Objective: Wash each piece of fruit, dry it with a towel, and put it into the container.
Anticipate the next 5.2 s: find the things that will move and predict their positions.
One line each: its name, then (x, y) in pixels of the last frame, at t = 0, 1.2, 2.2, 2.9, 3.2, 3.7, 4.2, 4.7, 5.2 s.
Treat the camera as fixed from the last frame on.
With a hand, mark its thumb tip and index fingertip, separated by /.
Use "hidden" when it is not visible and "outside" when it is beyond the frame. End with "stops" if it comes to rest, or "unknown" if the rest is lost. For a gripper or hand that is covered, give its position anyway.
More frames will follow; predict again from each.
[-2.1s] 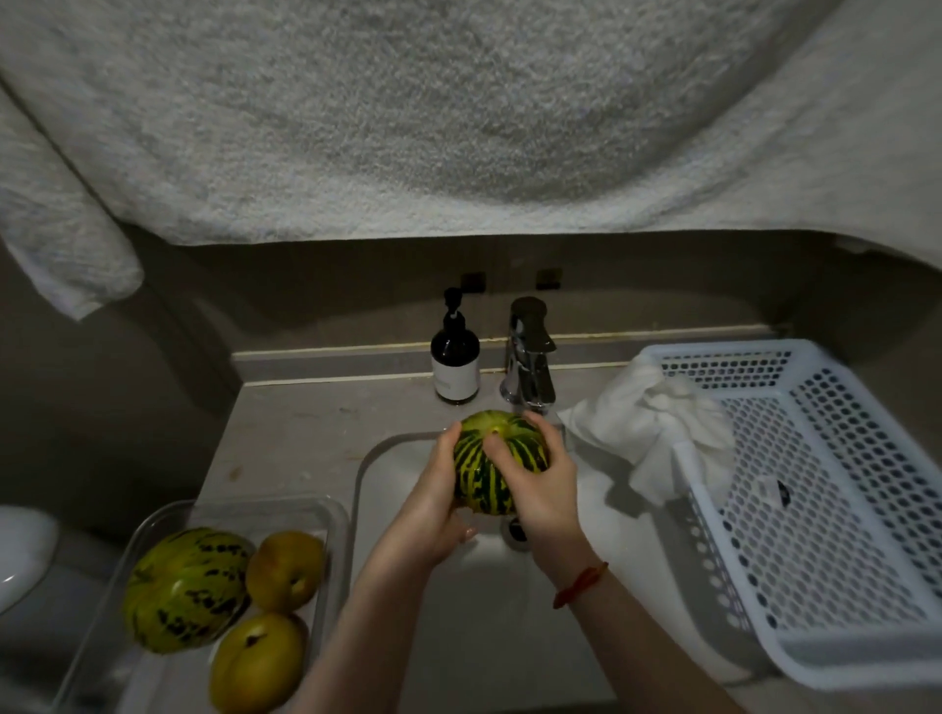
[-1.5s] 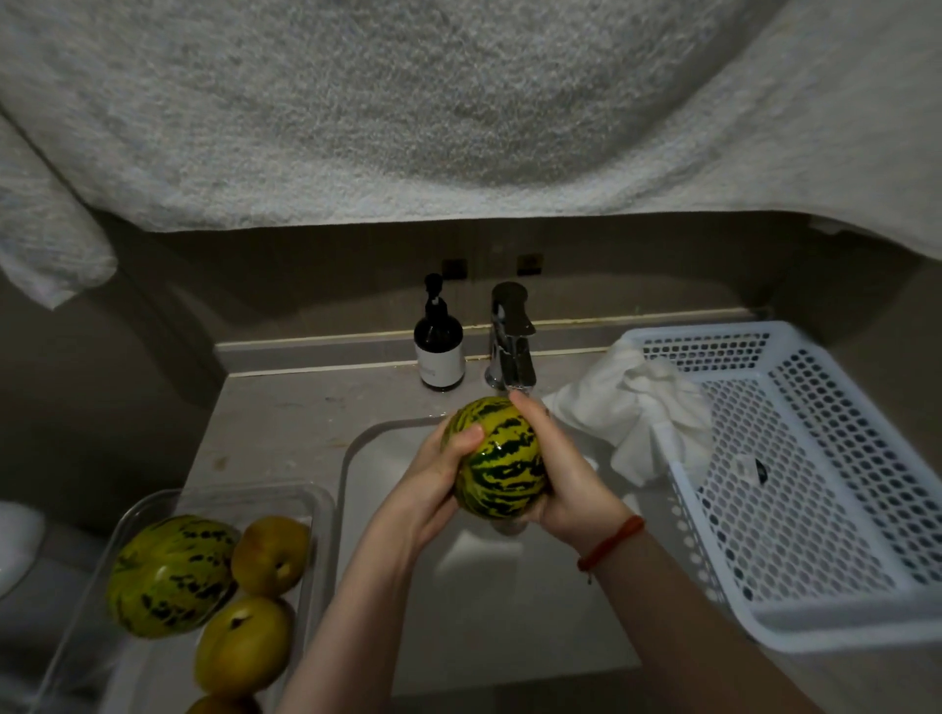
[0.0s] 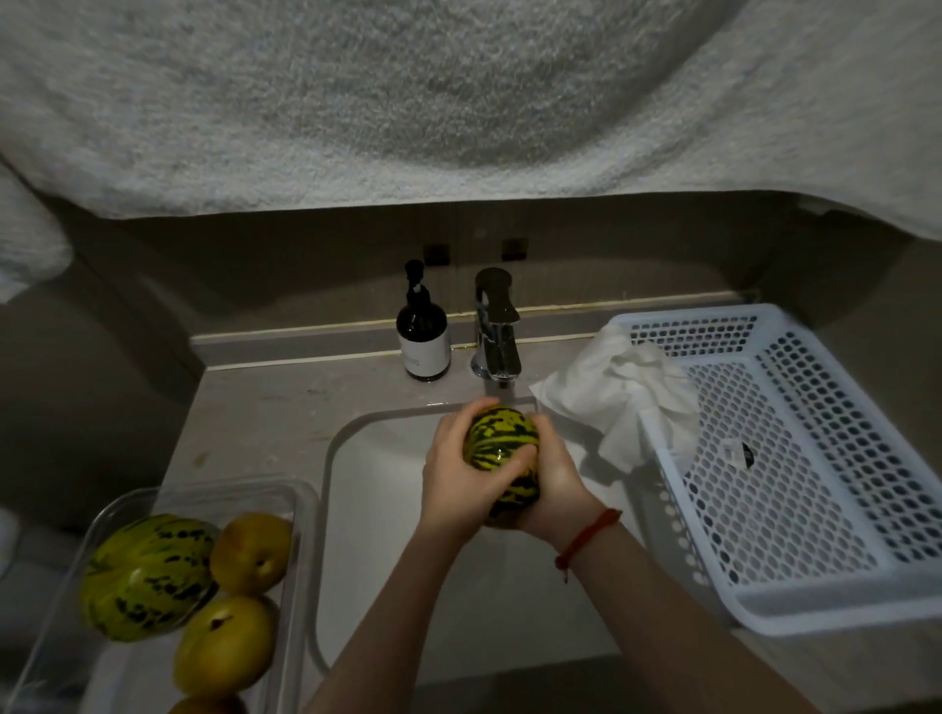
small green-and-yellow striped melon: (500, 462) (501, 486) (506, 475) (479, 446) (478, 442) (487, 441) (495, 427) (477, 431) (518, 445)
left hand: (530, 445)/(503, 400) (487, 429)/(536, 441) (494, 433)/(538, 455) (451, 409)/(495, 424) (450, 407)/(495, 421) (459, 407)/(501, 419) (482, 397)/(497, 404) (458, 395)/(463, 388) (522, 392)/(529, 403)
right hand: (513, 415)/(470, 437) (494, 423)/(479, 435) (536, 433)/(520, 427) (506, 345)/(491, 335) (505, 335)/(491, 322) (510, 336)/(490, 320) (529, 417)/(520, 402) (500, 395)/(466, 408) (520, 429)/(529, 420)

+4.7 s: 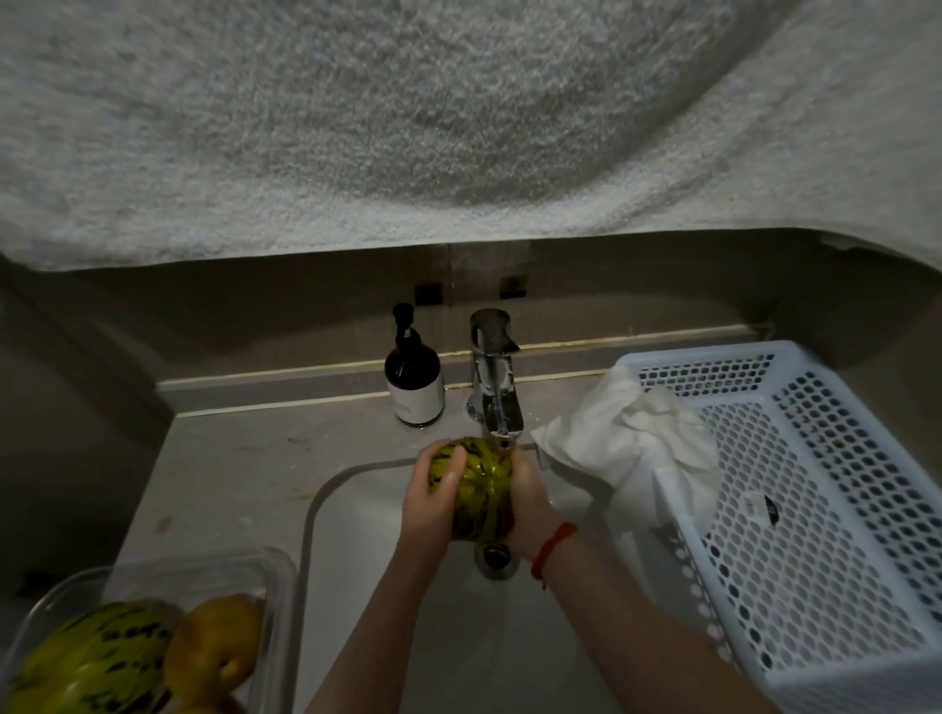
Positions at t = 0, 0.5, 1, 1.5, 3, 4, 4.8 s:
small green-and-yellow striped melon: (474, 487) (519, 504) (506, 495) (493, 486) (493, 497) stops
left hand: (453, 448)/(458, 440) (523, 442)/(531, 454) (469, 453)/(492, 462) (515, 460)/(506, 437) (488, 455)/(515, 470) (486, 434)/(503, 442) (480, 440)/(500, 444)
right hand: (499, 445)/(461, 458) (523, 490)/(532, 472) (487, 489)/(523, 452) (502, 436)/(470, 467) (497, 474)/(503, 443) (511, 491)/(525, 449) (516, 477)/(488, 479)

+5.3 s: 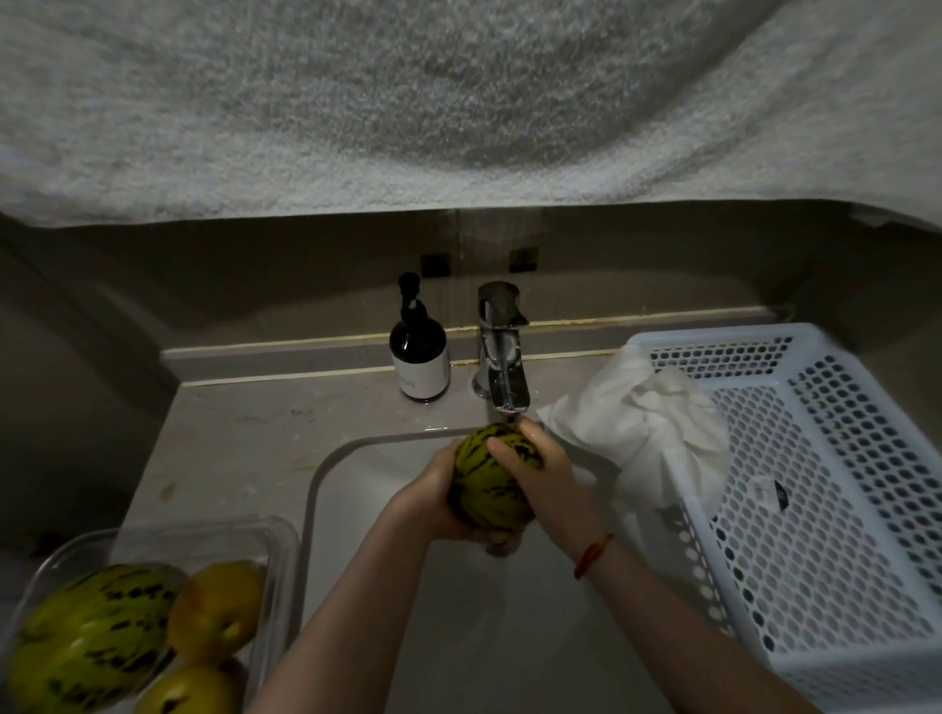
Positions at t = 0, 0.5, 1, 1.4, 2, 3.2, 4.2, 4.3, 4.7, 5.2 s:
left hand: (483, 442)/(510, 459) (488, 441)/(489, 428) (469, 439)/(518, 473) (495, 426)/(492, 445) (477, 428)/(510, 464) (485, 423)/(501, 434) (471, 428)/(503, 444) (475, 433)/(497, 447) (454, 438)/(515, 448) (478, 428)/(512, 457)
right hand: (486, 438)/(489, 430) (483, 423)/(470, 437) (484, 427)/(480, 440) (516, 433)/(493, 449) (463, 465)/(478, 436) (519, 430)/(496, 454) (487, 439)/(492, 434) (502, 427)/(498, 440) (498, 450)/(479, 429) (542, 350)/(512, 308)

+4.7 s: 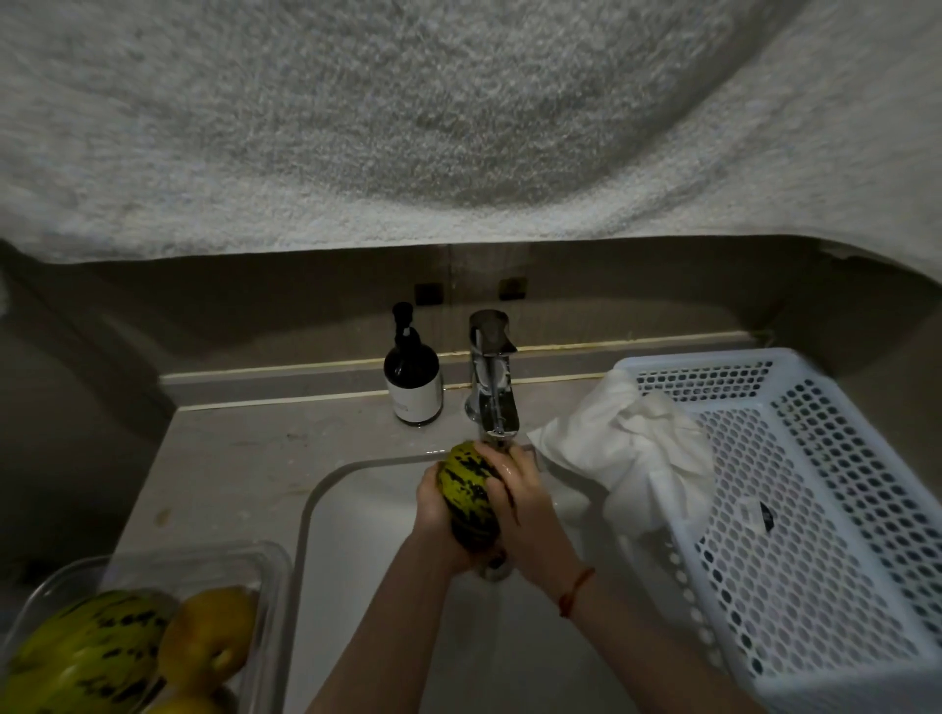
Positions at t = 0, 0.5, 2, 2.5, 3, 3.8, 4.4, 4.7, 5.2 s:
small green-and-yellow striped melon: (475, 492) (492, 498) (541, 503) (537, 513) (532, 523) (523, 512) (448, 549) (415, 493) (403, 479)
small white drying cloth: (633, 448) (633, 448) (692, 396) (560, 659) (562, 506) (585, 546) (627, 560) (575, 579) (595, 599)
left hand: (447, 461)/(506, 471) (470, 452)/(504, 480) (520, 449)/(553, 490) unknown
right hand: (489, 474)/(471, 453) (529, 376)/(501, 336) (770, 219)/(730, 257) (573, 521)/(546, 458) (602, 446)/(570, 449) (586, 474)/(548, 476) (658, 550)/(586, 463) (594, 517)/(591, 460) (594, 531)/(606, 521)

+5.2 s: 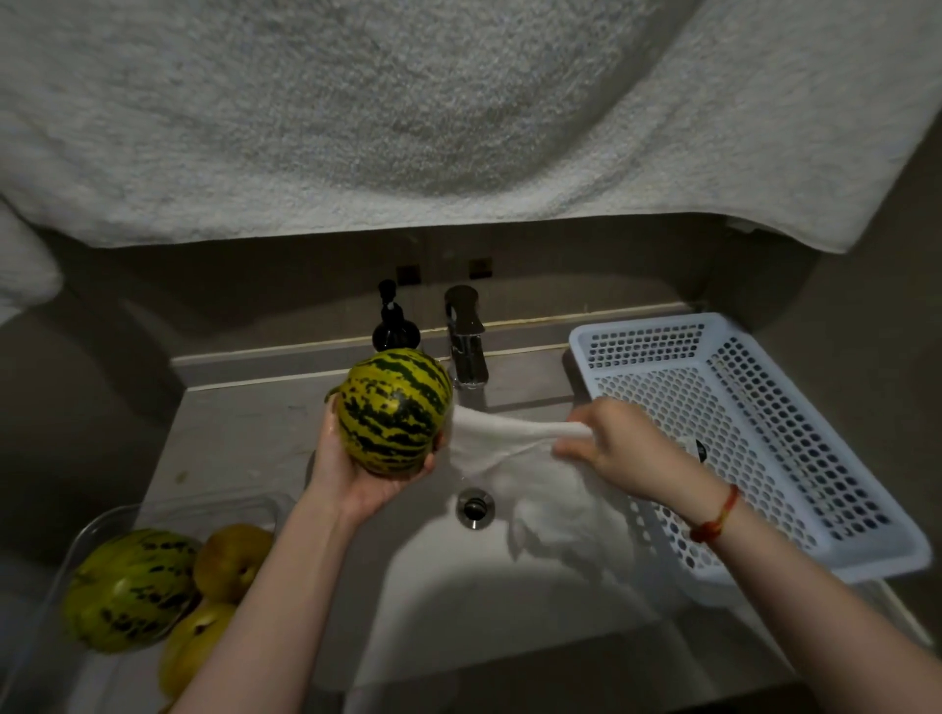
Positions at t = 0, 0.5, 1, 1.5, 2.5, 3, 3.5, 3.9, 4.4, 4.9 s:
small green-and-yellow striped melon: (393, 412) (425, 451) (494, 446) (517, 462) (493, 452) (505, 427) (509, 427) (518, 428) (510, 422) (485, 402)
small white drying cloth: (542, 478) (547, 431) (516, 406) (549, 486) (531, 452) (539, 463) (529, 453) (539, 467) (545, 458) (532, 443)
left hand: (359, 383)/(428, 388) (399, 410)/(444, 441) (485, 393)/(505, 409) (498, 418)/(491, 421) (504, 438)/(511, 409) (525, 434)/(506, 380) (487, 395)/(531, 408) (486, 377)/(507, 383) (515, 411)/(521, 403) (471, 383)/(531, 397)
right hand: (547, 445)/(558, 440) (562, 340)/(557, 346) (513, 380)/(501, 352) (564, 414)/(550, 402) (512, 439)/(508, 374) (554, 383)/(514, 385) (540, 403)/(541, 384) (563, 401)/(540, 396) (566, 397)/(535, 398) (531, 423)/(547, 386)

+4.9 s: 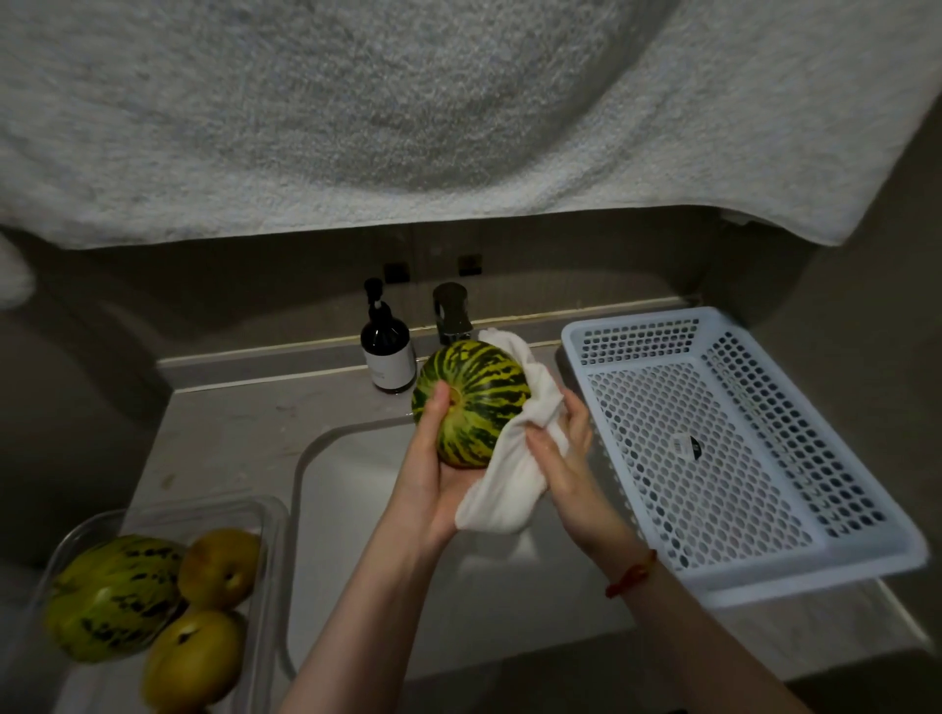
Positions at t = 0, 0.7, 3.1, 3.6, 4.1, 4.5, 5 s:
small green-and-yellow striped melon: (471, 403) (478, 413) (428, 421) (428, 422) (428, 423) (379, 454) (219, 549)
small white drying cloth: (520, 445) (509, 455) (547, 454) (572, 360) (559, 368) (576, 368) (576, 368)
left hand: (456, 384)/(519, 397) (466, 396)/(512, 400) (393, 397)/(444, 388) unknown
right hand: (519, 424)/(535, 386) (536, 368)/(503, 370) (561, 376)/(553, 366) (611, 342)/(608, 353) (571, 353)/(598, 346) (479, 349)/(485, 329) (217, 621)/(210, 495)

